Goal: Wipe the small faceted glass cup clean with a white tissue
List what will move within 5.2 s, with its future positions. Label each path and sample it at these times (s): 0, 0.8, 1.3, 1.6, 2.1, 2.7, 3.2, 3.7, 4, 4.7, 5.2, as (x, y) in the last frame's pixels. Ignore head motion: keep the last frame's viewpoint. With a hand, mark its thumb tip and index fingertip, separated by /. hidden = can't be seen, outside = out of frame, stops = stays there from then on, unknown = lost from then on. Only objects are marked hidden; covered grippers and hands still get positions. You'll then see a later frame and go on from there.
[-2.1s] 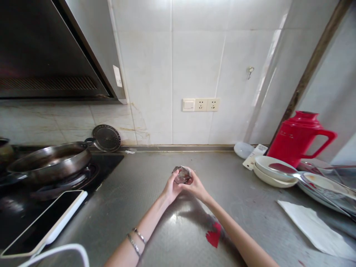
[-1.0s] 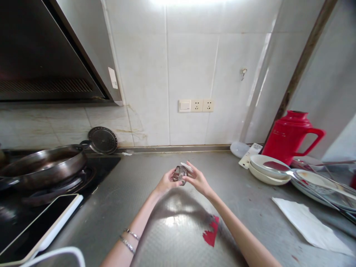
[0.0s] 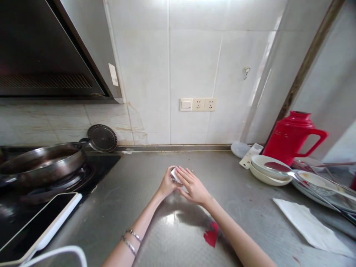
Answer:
small folded white tissue: (175, 174) (177, 173) (179, 172) (180, 172) (179, 173) (182, 171) (183, 171) (186, 166) (185, 165) (182, 169) (181, 171)
right hand: (179, 189)/(175, 171) (181, 187)/(177, 172) (183, 185)/(179, 171) (184, 182)/(181, 168) (184, 182)/(178, 170) (186, 181)/(182, 168) (185, 181)/(181, 168) (188, 176)/(184, 166) (186, 180)/(184, 166) (185, 179)/(181, 167) (182, 180)/(181, 168)

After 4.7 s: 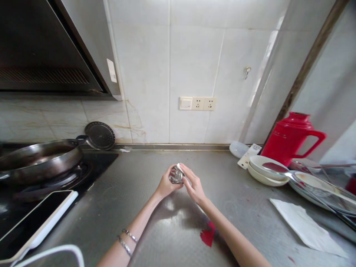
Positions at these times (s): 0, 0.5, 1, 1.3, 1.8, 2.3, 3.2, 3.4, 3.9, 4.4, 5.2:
small folded white tissue: (180, 168) (179, 170) (183, 164) (185, 165) (180, 164) (178, 164) (175, 166) (173, 170) stops
left hand: (184, 184)/(178, 167) (180, 180)/(175, 165) (178, 178)/(179, 166) (184, 192)/(175, 162) (184, 184)/(179, 167) (183, 184)/(176, 166) (182, 182)/(175, 166) (181, 182)/(178, 168) (182, 183)/(179, 169) (183, 183)/(180, 171) (183, 179)/(176, 169)
right hand: (183, 178)/(179, 167) (180, 179)/(179, 167) (177, 183)/(182, 163) (182, 174)/(181, 163) (175, 181)/(179, 164) (176, 184)/(179, 164) (176, 182)/(176, 167) (176, 185)/(172, 171) (180, 186)/(174, 172) stops

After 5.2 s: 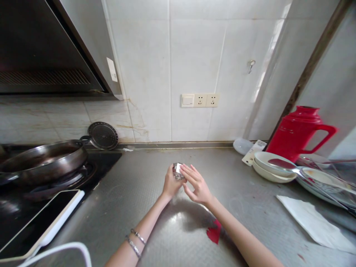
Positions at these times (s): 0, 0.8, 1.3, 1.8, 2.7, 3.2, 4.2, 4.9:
small folded white tissue: (179, 168) (180, 166) (178, 168) (179, 166) (179, 167) (185, 163) (183, 161) (178, 166)
left hand: (187, 177)/(180, 168) (190, 180)/(181, 166) (185, 178)/(179, 167) (187, 177)/(179, 167) (189, 178)/(181, 167) (190, 180)/(183, 167) (191, 183)/(179, 163) (188, 184)/(183, 167)
right hand: (185, 184)/(180, 170) (187, 180)/(181, 167) (185, 182)/(177, 171) (185, 181)/(180, 167) (187, 180)/(180, 169) (183, 177)/(184, 162) (186, 170)/(183, 162) (183, 182)/(178, 168)

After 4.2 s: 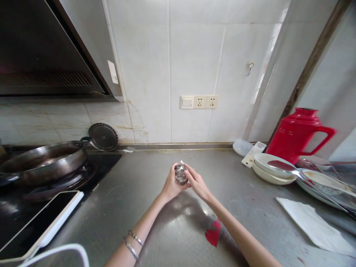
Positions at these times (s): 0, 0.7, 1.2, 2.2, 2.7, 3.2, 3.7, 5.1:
small folded white tissue: (182, 162) (177, 168) (176, 170) (174, 175) (175, 176) (178, 172) (179, 172) (172, 177)
right hand: (185, 171)/(182, 163) (182, 183)/(177, 170) (182, 185)/(178, 169) (182, 191)/(175, 175) (183, 190)/(176, 176) (184, 185)/(178, 173) (185, 183)/(179, 173) (179, 191)/(172, 177)

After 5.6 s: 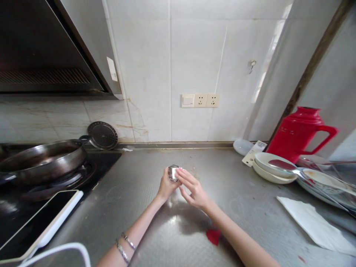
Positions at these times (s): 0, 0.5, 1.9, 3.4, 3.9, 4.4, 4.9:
small faceted glass cup: (174, 174) (175, 174) (180, 177) (180, 182) (179, 181) (178, 178) (178, 177)
small folded white tissue: (174, 173) (176, 172) (182, 165) (177, 172) stops
left hand: (184, 180)/(176, 170) (185, 181)/(177, 170) (189, 191)/(175, 162) (190, 192)/(185, 171) (188, 190)/(184, 171) (186, 187)/(180, 168) (186, 187)/(177, 167)
right hand: (181, 187)/(176, 174) (183, 185)/(177, 174) (181, 176)/(181, 166) (185, 182)/(177, 173) (185, 182)/(177, 173) (184, 184)/(177, 174) (183, 188)/(176, 175)

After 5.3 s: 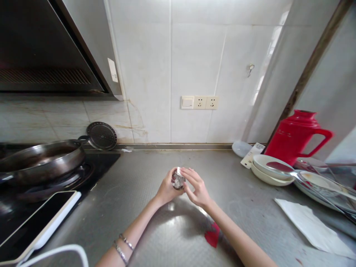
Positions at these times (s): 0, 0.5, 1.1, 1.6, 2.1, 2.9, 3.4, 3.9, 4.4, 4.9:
small folded white tissue: (179, 171) (181, 170) (182, 170) (179, 170) (175, 172) (180, 170) (175, 175) (173, 177) (173, 176) (177, 171)
left hand: (185, 189)/(178, 169) (188, 191)/(180, 169) (186, 193)/(180, 170) (186, 191)/(180, 169) (185, 189)/(180, 170) (185, 190)/(180, 169) (186, 191)/(183, 175) (184, 188)/(181, 173) stops
right hand: (185, 184)/(179, 173) (187, 182)/(181, 171) (189, 179)/(181, 173) (184, 181)/(178, 170) (182, 187)/(176, 174) (185, 182)/(180, 170) (182, 189)/(175, 176) (181, 190)/(174, 177) (181, 190)/(174, 176) (184, 184)/(178, 172)

